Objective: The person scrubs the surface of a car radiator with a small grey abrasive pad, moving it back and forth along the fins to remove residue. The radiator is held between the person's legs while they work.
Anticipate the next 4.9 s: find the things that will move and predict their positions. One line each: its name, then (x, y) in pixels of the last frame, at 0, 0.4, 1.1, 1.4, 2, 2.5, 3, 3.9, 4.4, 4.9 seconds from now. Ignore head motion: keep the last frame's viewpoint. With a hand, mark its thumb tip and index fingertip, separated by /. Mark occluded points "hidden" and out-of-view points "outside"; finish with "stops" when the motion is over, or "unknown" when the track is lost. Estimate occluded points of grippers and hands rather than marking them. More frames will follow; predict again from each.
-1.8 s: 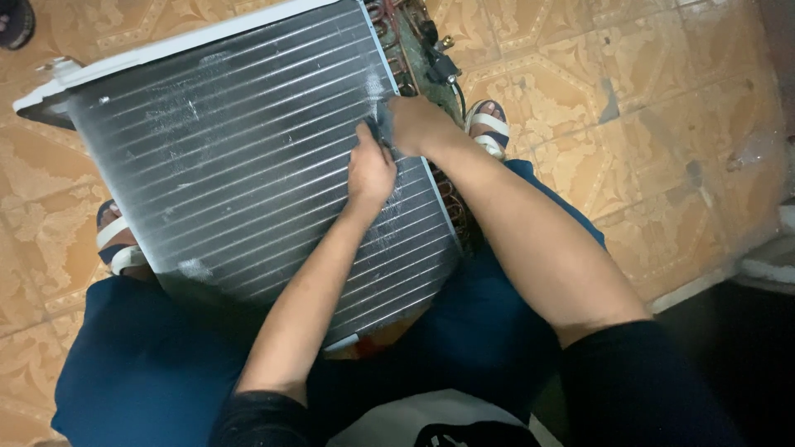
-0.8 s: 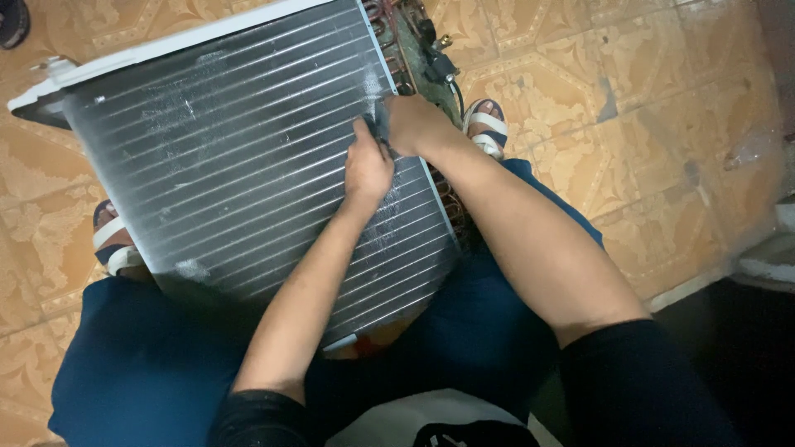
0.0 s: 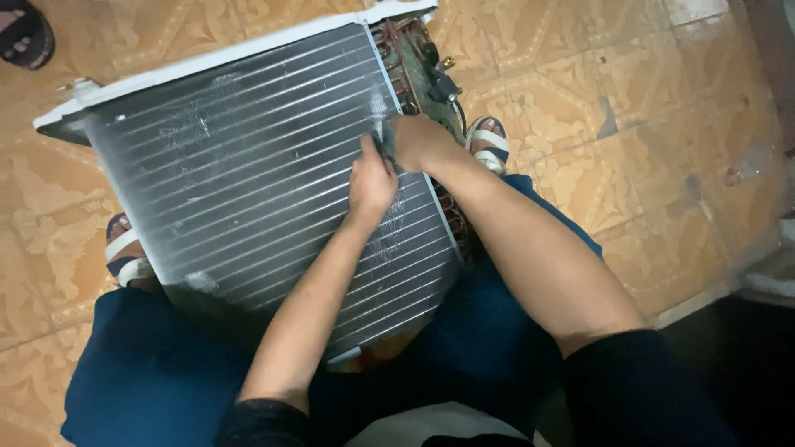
right hand: (409, 148)/(403, 137) (407, 145)/(398, 134) (408, 140)/(401, 134) (405, 139)/(402, 135) (404, 143)/(404, 145) (405, 144)/(401, 142) (398, 144)/(390, 125) (411, 142)/(398, 128) (397, 139)/(391, 125) (401, 134)/(393, 118)

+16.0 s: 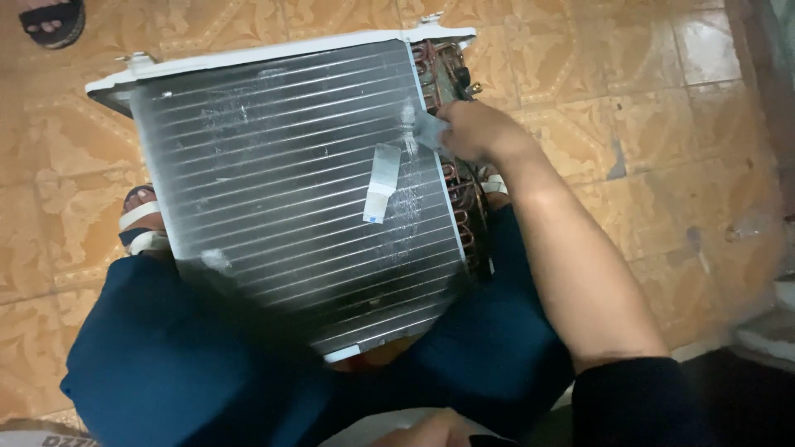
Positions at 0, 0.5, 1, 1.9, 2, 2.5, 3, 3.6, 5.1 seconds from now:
flat grey scraping pad: (430, 130) (430, 133) (433, 132) (442, 141) (437, 141) (422, 147) (419, 149) stops
bent silver metal strip: (381, 183) (381, 183) (381, 183) (392, 165) (391, 163) (402, 167) stops
right hand: (447, 141)/(441, 125) (447, 142)/(440, 126) (450, 142)/(445, 132) (456, 152)/(462, 150) (449, 148)/(459, 145) (433, 154)/(441, 143) (427, 162)/(436, 150) (429, 154)/(433, 142) (430, 158)/(426, 149)

